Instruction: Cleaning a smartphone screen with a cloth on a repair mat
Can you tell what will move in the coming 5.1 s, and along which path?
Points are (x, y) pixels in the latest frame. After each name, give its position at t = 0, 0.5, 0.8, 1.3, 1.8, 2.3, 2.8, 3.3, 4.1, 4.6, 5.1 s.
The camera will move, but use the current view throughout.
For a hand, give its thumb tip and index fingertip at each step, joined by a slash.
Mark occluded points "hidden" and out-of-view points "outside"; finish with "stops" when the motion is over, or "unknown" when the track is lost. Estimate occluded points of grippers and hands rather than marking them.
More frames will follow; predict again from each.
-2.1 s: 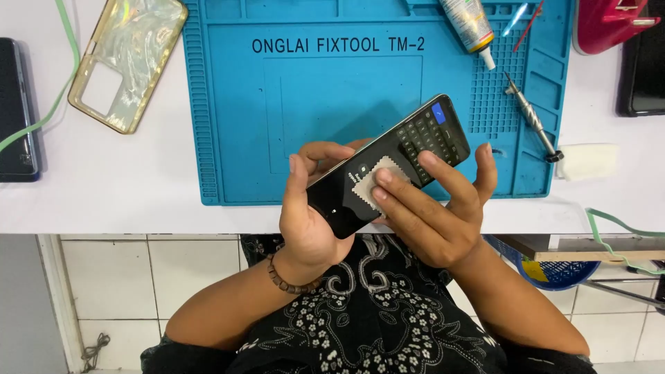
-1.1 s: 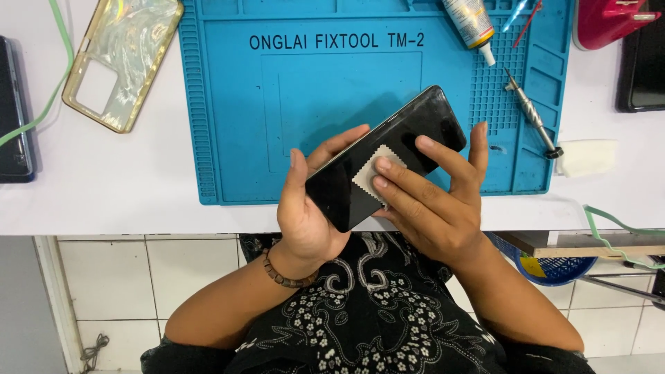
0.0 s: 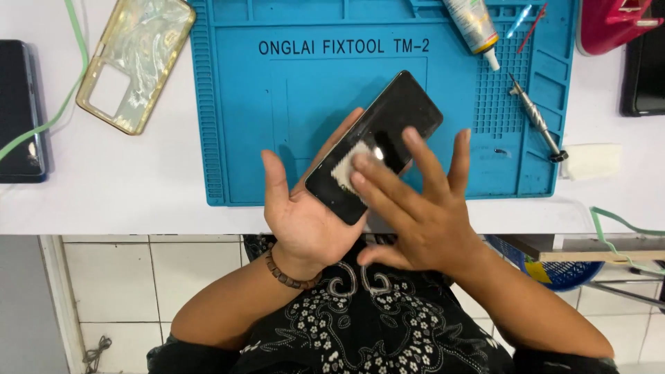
black smartphone with silver edge: (374, 148) (379, 148) (374, 150) (376, 151) (371, 150) (386, 161) (385, 163) (382, 162) (381, 164) (388, 169) (389, 169)
small grey cleaning cloth: (355, 169) (353, 184) (377, 163) (349, 200) (363, 177) (394, 124) (363, 150) (349, 183) (369, 153) (377, 151) (378, 171)
left hand: (266, 151)/(362, 111) (268, 151)/(363, 114) (288, 151)/(358, 116) (283, 152)/(357, 117) (280, 150)/(353, 114) (298, 160)/(373, 128) (300, 161)/(367, 134) (300, 157)/(364, 127) (308, 163)/(368, 133) (312, 164)/(372, 138) (316, 163)/(376, 137)
right hand: (356, 270)/(353, 177) (363, 284)/(350, 196) (371, 263)/(374, 173) (357, 299)/(345, 208) (359, 284)/(358, 189) (381, 244)/(387, 133) (365, 271)/(360, 162) (347, 297)/(336, 188) (359, 270)/(359, 163) (380, 165)/(383, 162) (381, 173)/(386, 176)

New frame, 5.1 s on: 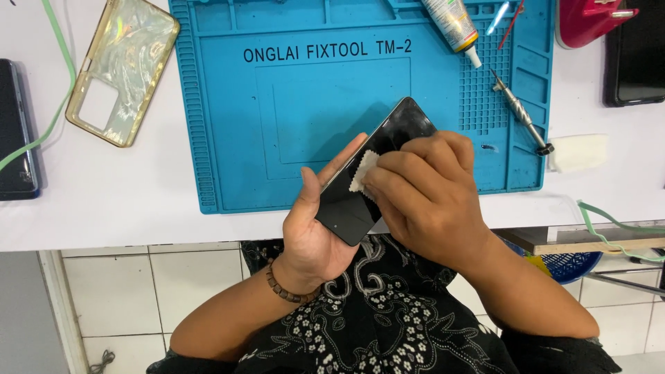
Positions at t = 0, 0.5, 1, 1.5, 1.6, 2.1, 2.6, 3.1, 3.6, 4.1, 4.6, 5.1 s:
black smartphone with silver edge: (377, 170) (368, 164) (366, 163) (372, 167) (374, 166) (367, 161) (365, 169) (354, 179) (363, 178) (366, 192) (352, 178) (365, 179)
small grey cleaning cloth: (365, 172) (382, 159) (375, 150) (361, 150) (371, 136) (396, 127) (400, 122) (401, 147) (407, 134) (407, 113) (407, 138) (408, 143)
left hand: (304, 167)/(364, 139) (290, 162)/(353, 129) (290, 164)/(349, 130) (295, 166)/(351, 136) (298, 164)/(352, 135) (288, 162)/(348, 128) (292, 168)/(348, 134) (290, 175)/(340, 140) (305, 183)/(347, 141) (313, 177)/(359, 148) (291, 178)/(335, 141) (305, 174)/(351, 141)
right hand: (368, 174)/(372, 177) (383, 231)/(378, 164) (370, 238)/(368, 155) (362, 252)/(354, 155) (359, 251)/(363, 147) (381, 223)/(390, 132) (387, 235)/(391, 128) (399, 250)/(400, 151) (400, 236)/(406, 137) (394, 223)/(402, 119) (400, 240)/(406, 146) (400, 247)/(401, 150)

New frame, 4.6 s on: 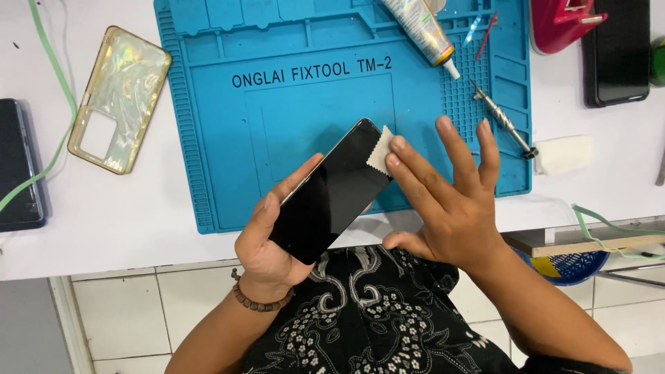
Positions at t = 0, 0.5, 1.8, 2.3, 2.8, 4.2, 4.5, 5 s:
black smartphone with silver edge: (337, 192) (349, 193) (353, 145) (343, 147) (334, 144) (343, 162) (347, 164) (354, 166)
small grey cleaning cloth: (386, 152) (387, 156) (322, 206) (331, 197) (338, 187) (336, 170) (340, 159) (313, 186)
left hand: (276, 196)/(319, 157) (290, 191)/(334, 157) (241, 156)/(337, 113) (232, 159)/(325, 113) (253, 156)/(315, 113) (269, 170)/(322, 130) (274, 172)/(332, 128) (270, 169)/(340, 130)
right hand: (384, 251)/(386, 159) (385, 258)/(382, 163) (332, 315)/(312, 216) (339, 294)/(325, 203) (348, 272)/(336, 192) (336, 287)/(326, 181) (339, 282)/(327, 167) (327, 303)/(304, 190)

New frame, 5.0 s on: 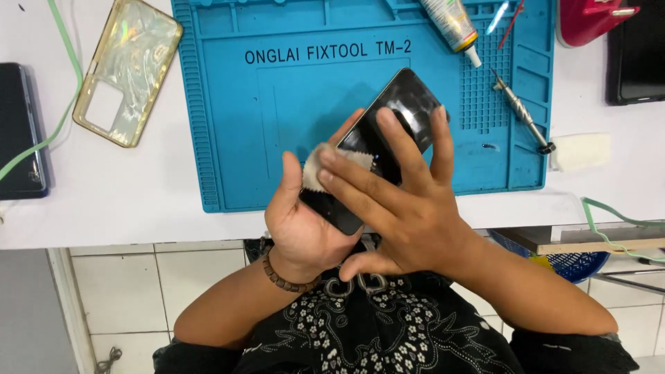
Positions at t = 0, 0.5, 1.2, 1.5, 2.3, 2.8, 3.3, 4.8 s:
black smartphone with silver edge: (374, 152) (353, 141) (368, 153) (366, 157) (371, 165) (380, 170) (369, 173) (353, 137)
small grey cleaning cloth: (332, 170) (325, 215) (357, 168) (375, 156) (393, 145) (394, 136) (409, 125) (506, 148)
left hand: (288, 151)/(361, 114) (263, 151)/(336, 107) (288, 160)/(355, 117) (290, 165)/(351, 123) (311, 175)/(355, 128) (320, 175)/(359, 131) (314, 178)/(357, 134) (291, 105)/(304, 99)
right hand: (342, 289)/(322, 174) (342, 322)/(318, 220) (355, 284)/(347, 175) (368, 270)/(367, 159) (388, 257)/(386, 154) (384, 254)/(382, 143) (404, 236)/(405, 129) (571, 147)/(497, 122)

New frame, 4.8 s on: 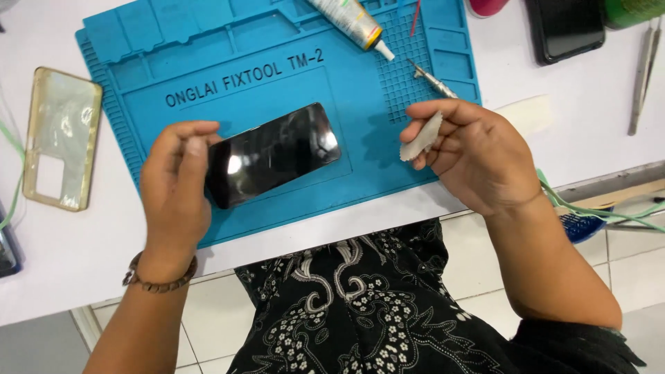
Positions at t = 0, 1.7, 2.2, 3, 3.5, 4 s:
black smartphone with silver edge: (274, 155) (257, 156) (257, 156) (257, 156) (251, 158) (266, 129)
small grey cleaning cloth: (421, 137) hidden hidden (438, 139) (355, 138) (358, 138)

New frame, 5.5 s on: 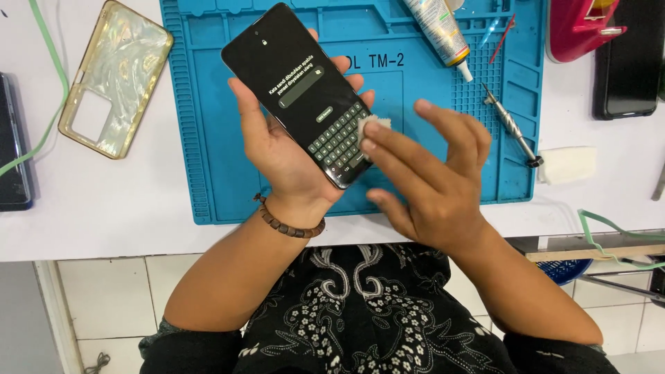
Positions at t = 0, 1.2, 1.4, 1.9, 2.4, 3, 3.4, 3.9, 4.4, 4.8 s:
small grey cleaning cloth: (372, 134) (383, 154) (351, 167) (351, 162) (350, 162) (366, 159) (376, 145) (355, 147) (329, 154) (344, 163)
left hand: (235, 86)/(316, 40) (240, 82)/(325, 38) (230, 86)/(319, 48) (227, 92)/(313, 72) (225, 89)/(312, 56) (232, 85)/(321, 50) (243, 78)/(339, 53) (229, 83)/(320, 56) (232, 87)/(327, 60) (224, 83)/(318, 55)
right hand: (361, 213)/(355, 157) (381, 178)/(376, 164) (351, 200)/(348, 170) (348, 206)/(347, 168) (343, 213)/(343, 176) (372, 174)/(359, 170) (363, 184)/(365, 158) (348, 202)/(349, 158) (333, 226)/(321, 174) (347, 224)/(341, 172)

